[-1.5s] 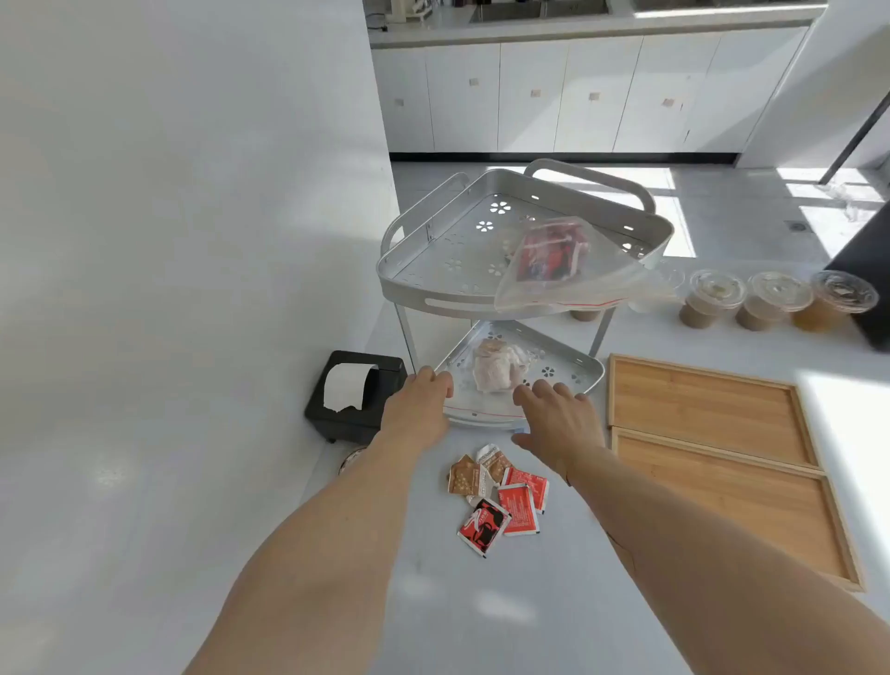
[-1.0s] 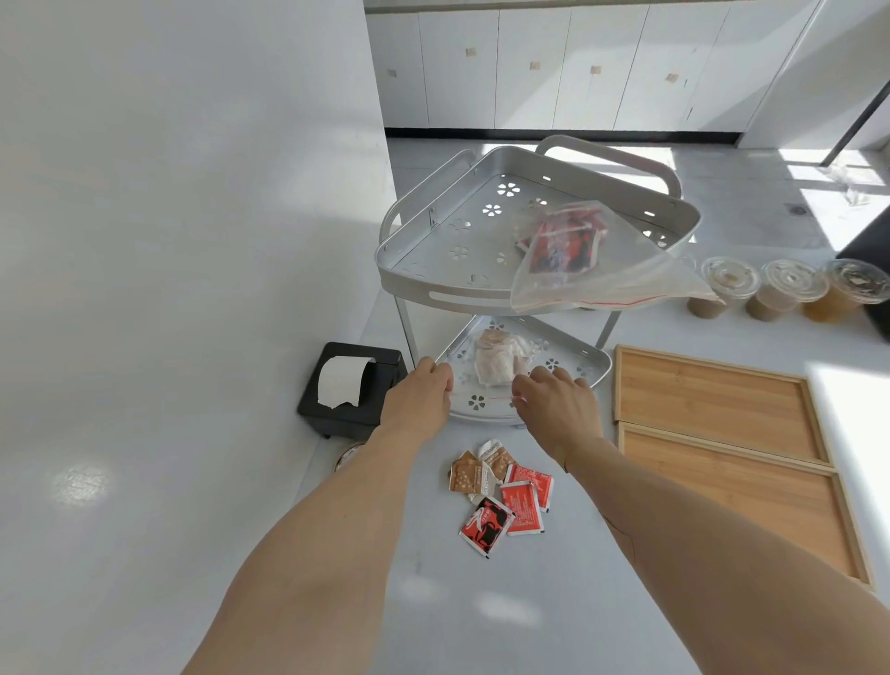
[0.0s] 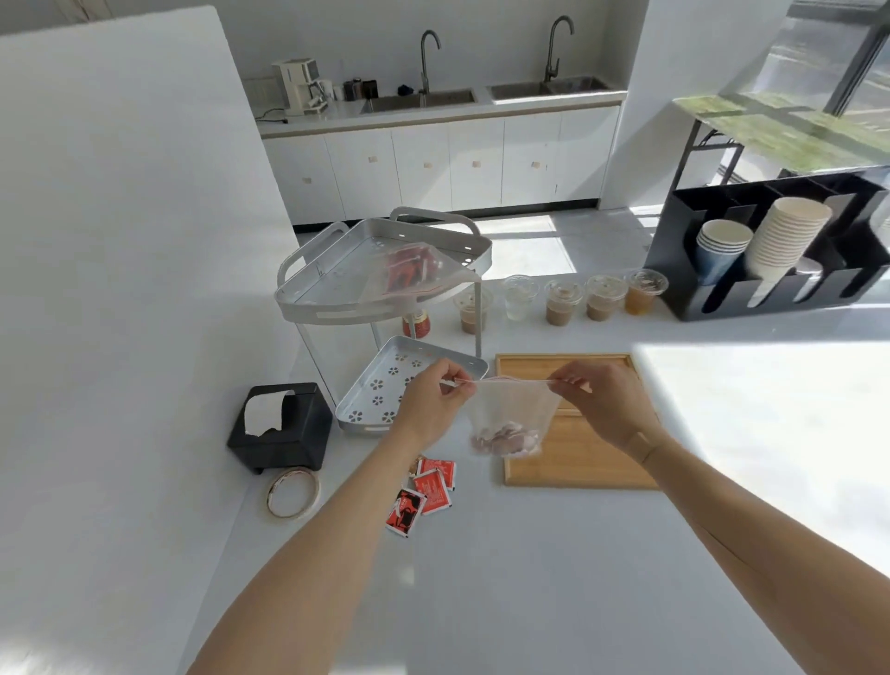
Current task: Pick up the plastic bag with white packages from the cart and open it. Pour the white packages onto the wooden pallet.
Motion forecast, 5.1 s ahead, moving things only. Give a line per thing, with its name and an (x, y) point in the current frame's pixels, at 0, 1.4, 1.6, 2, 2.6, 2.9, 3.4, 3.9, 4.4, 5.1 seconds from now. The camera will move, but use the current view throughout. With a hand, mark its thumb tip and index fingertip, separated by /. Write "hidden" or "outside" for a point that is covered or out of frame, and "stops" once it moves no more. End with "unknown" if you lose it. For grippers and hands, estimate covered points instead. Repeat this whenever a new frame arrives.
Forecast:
clear zip bag for white packages: (509, 415) (650, 577) (636, 554) (656, 592) (657, 586) (660, 569) (653, 559) (664, 571) (653, 498) (660, 441)
bunch of white tea packages: (506, 440) (656, 611) (653, 618) (647, 632) (642, 613) (641, 590) (636, 581) (649, 610) (635, 509) (635, 463)
left hand: (478, 389)/(475, 387) (632, 565)/(642, 584) (631, 565)/(638, 582) (655, 568)/(652, 582) (642, 540)/(642, 564) (647, 532)/(640, 555) (602, 521)/(591, 541) (667, 559)/(657, 591) (578, 533)/(562, 502) (588, 478)/(586, 478)
right hand: (562, 388)/(557, 390) (649, 601)/(652, 590) (650, 585)/(641, 567) (655, 587)/(657, 587) (667, 549)/(678, 574) (672, 542)/(690, 562) (729, 532)/(760, 548) (659, 496)/(682, 524) (655, 451)/(669, 479) (669, 387)/(681, 411)

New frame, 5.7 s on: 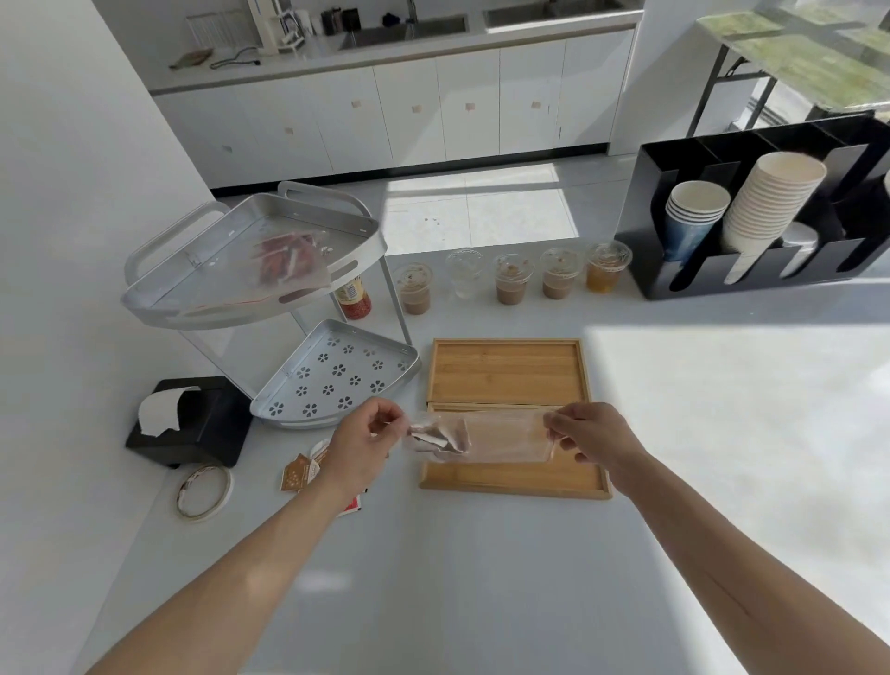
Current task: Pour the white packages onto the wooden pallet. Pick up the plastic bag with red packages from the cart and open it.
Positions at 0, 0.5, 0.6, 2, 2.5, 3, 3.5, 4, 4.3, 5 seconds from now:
clear zip bag for white packages: (483, 436) (469, 425) (470, 424) (447, 381) (458, 391) (457, 457) (365, 552) (303, 633) (308, 644) (302, 660)
bunch of white tea packages: (442, 438) (439, 420) (445, 418) (481, 453) stops
left hand: (404, 422)/(403, 422) (426, 381)/(429, 381) (435, 374)/(439, 376) (430, 320)/(437, 319) (398, 348)/(406, 346) (355, 453)/(365, 463) (229, 577)/(234, 579) outside/(167, 660) outside/(168, 661) (169, 620)/(162, 601)
right hand: (548, 418)/(547, 434) (535, 424)/(535, 437) (536, 424)/(535, 438) (509, 402)/(509, 415) (528, 403)/(536, 409) (515, 437)/(523, 446) (380, 551)/(383, 506) (321, 651)/(306, 598) (311, 647)/(309, 595) (321, 579)/(330, 538)

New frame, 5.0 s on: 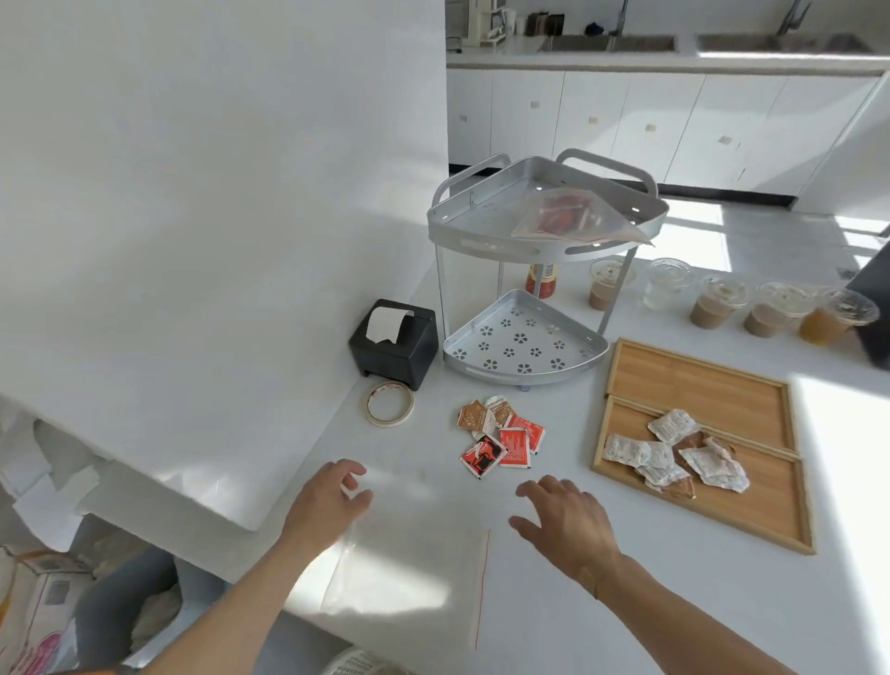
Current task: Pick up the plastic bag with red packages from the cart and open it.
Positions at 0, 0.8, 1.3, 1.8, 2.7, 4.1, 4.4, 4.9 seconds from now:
clear zip bag for red packages: (572, 220) (571, 219) (569, 207) (638, 155) (756, 584) (737, 633) (718, 620) (696, 603)
bunch of red packages: (563, 213) (563, 213) (560, 220) (607, 212) (725, 595) (718, 649) (694, 641) (676, 620)
left hand: (369, 494)/(365, 477) (525, 241)/(530, 195) (523, 172)/(522, 175) (602, 62)/(598, 56) (708, 521)/(722, 524) (751, 590)/(739, 609) (756, 590)/(740, 603) (720, 569)/(718, 587)
right hand: (509, 511)/(514, 480) (634, 256)/(652, 202) (663, 182)/(655, 192) (782, 80)/(783, 89) (865, 623)/(885, 631) (744, 614)/(752, 603) (737, 611)/(737, 611) (733, 572)/(719, 584)

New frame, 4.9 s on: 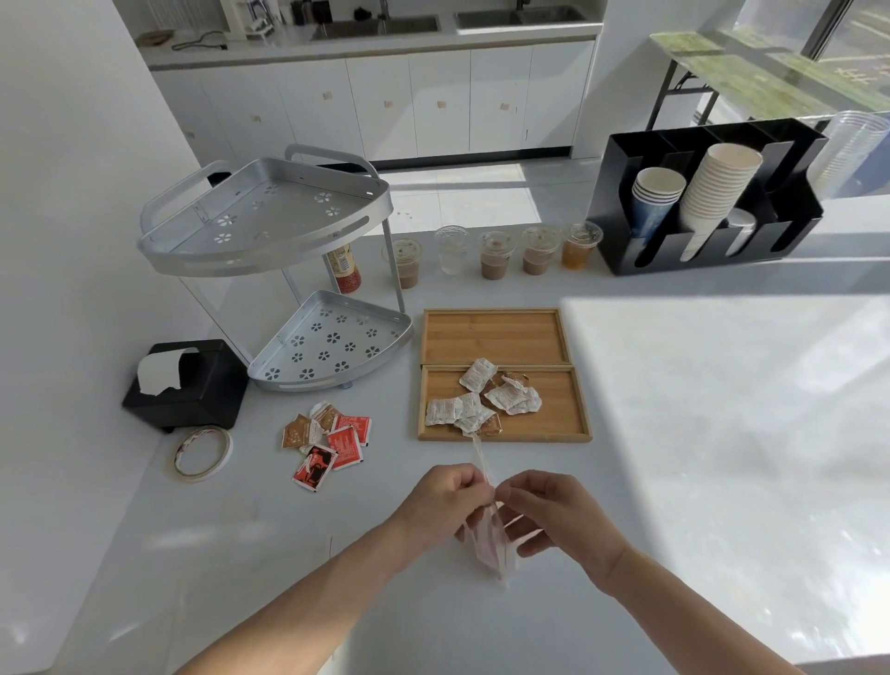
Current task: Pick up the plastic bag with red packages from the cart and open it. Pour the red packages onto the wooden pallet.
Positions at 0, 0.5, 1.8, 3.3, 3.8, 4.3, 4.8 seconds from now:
clear zip bag for red packages: (488, 526) (489, 523) (493, 495) (512, 380) (476, 318) stops
bunch of red packages: (489, 544) (490, 547) (491, 506) (479, 404) (440, 334) (434, 326) (450, 324)
left hand: (493, 491)/(488, 508) (498, 497)/(491, 510) (467, 467)/(455, 481) (437, 396)/(438, 400) (408, 314)/(410, 310) (413, 295)/(416, 292) (435, 279)/(438, 277)
right hand: (500, 489)/(495, 504) (493, 483)/(492, 496) (562, 437)/(581, 452) (546, 330)/(553, 345) (527, 289)/(526, 298) (517, 301)/(518, 308) (521, 315)/(522, 324)

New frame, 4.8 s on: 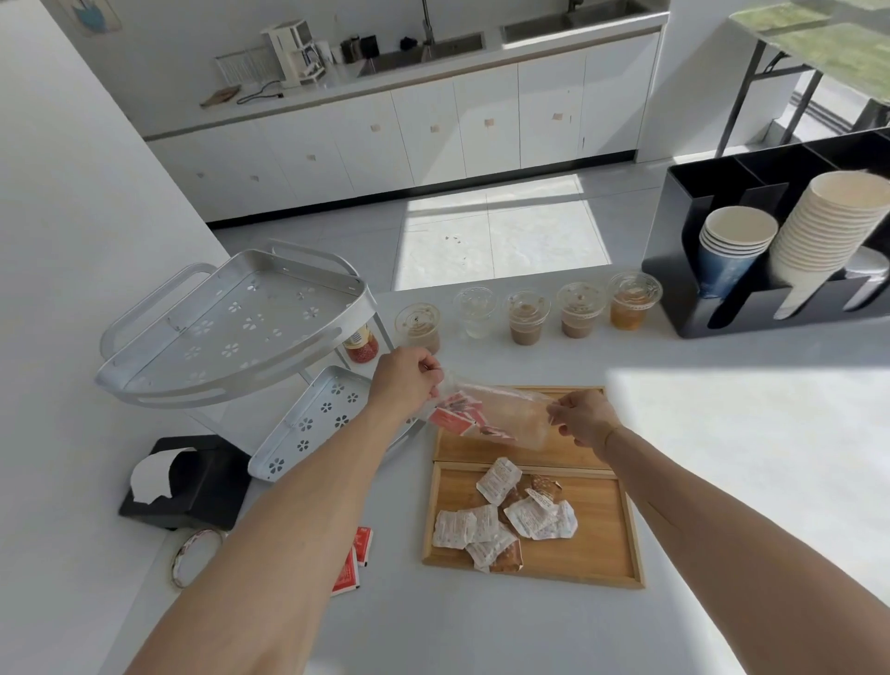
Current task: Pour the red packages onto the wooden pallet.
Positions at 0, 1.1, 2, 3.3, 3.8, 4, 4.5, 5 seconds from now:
clear zip bag for red packages: (485, 413) (492, 376) (510, 375) (527, 358) (481, 411) (435, 482) (274, 645) (199, 665)
bunch of red packages: (463, 418) (498, 401) (531, 431) (535, 429) (540, 421) stops
left hand: (438, 374)/(441, 373) (478, 324)/(480, 329) (508, 317)/(509, 323) (514, 290)/(516, 299) (422, 363)/(428, 369) (348, 446)/(354, 451) (184, 605)/(188, 614) outside/(104, 670)
right hand: (551, 406)/(551, 421) (546, 400)/(542, 410) (560, 399)/(557, 411) (579, 387)/(575, 395) (549, 423)/(546, 429) (505, 462)/(505, 465) (341, 612)/(353, 564) (249, 661)/(262, 590)

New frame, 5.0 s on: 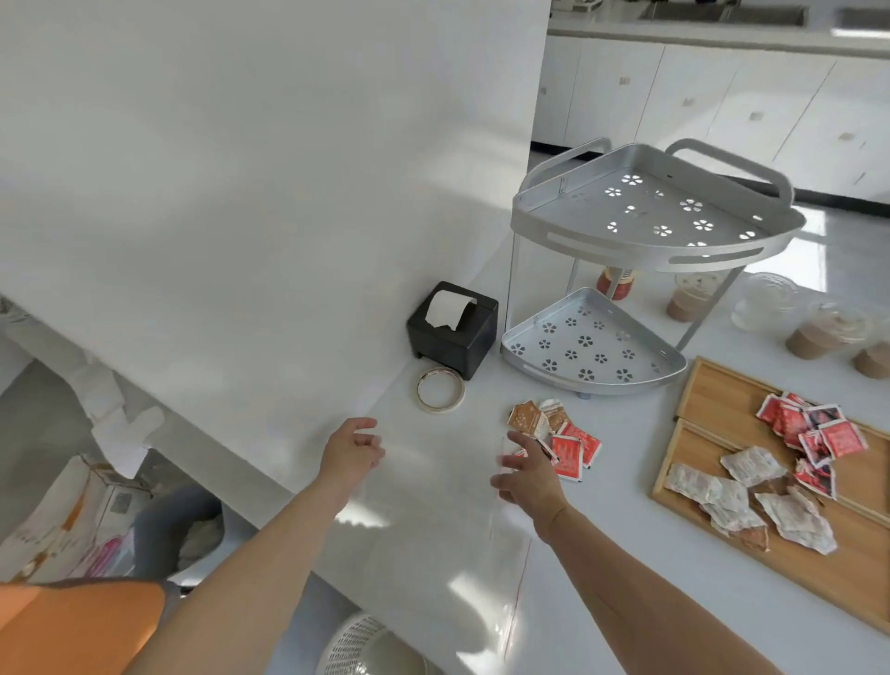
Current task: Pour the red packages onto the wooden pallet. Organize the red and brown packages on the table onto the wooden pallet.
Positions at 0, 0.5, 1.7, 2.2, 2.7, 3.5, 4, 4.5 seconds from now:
clear zip bag for red packages: (438, 466) (436, 470) (426, 452) stops
red and black sachets: (560, 458) (560, 458) (551, 454) (563, 463) (582, 478) (700, 518) (757, 422) (744, 411)
red sachet: (584, 443) (584, 443) (578, 437) (610, 459) (664, 563) (844, 611) outside (873, 468)
left hand: (375, 454)/(376, 430) (378, 451)/(382, 428) (535, 460)/(518, 437) (550, 467)/(547, 454) (563, 478)/(576, 453) (683, 521)/(695, 508) (738, 413)/(740, 403) (729, 410)/(727, 392)
right hand: (494, 485)/(505, 439) (486, 477)/(493, 437) (592, 441)/(589, 437) (625, 460)/(622, 462) (680, 559)/(670, 545) (854, 609)/(841, 601) outside (881, 462)/(858, 451)

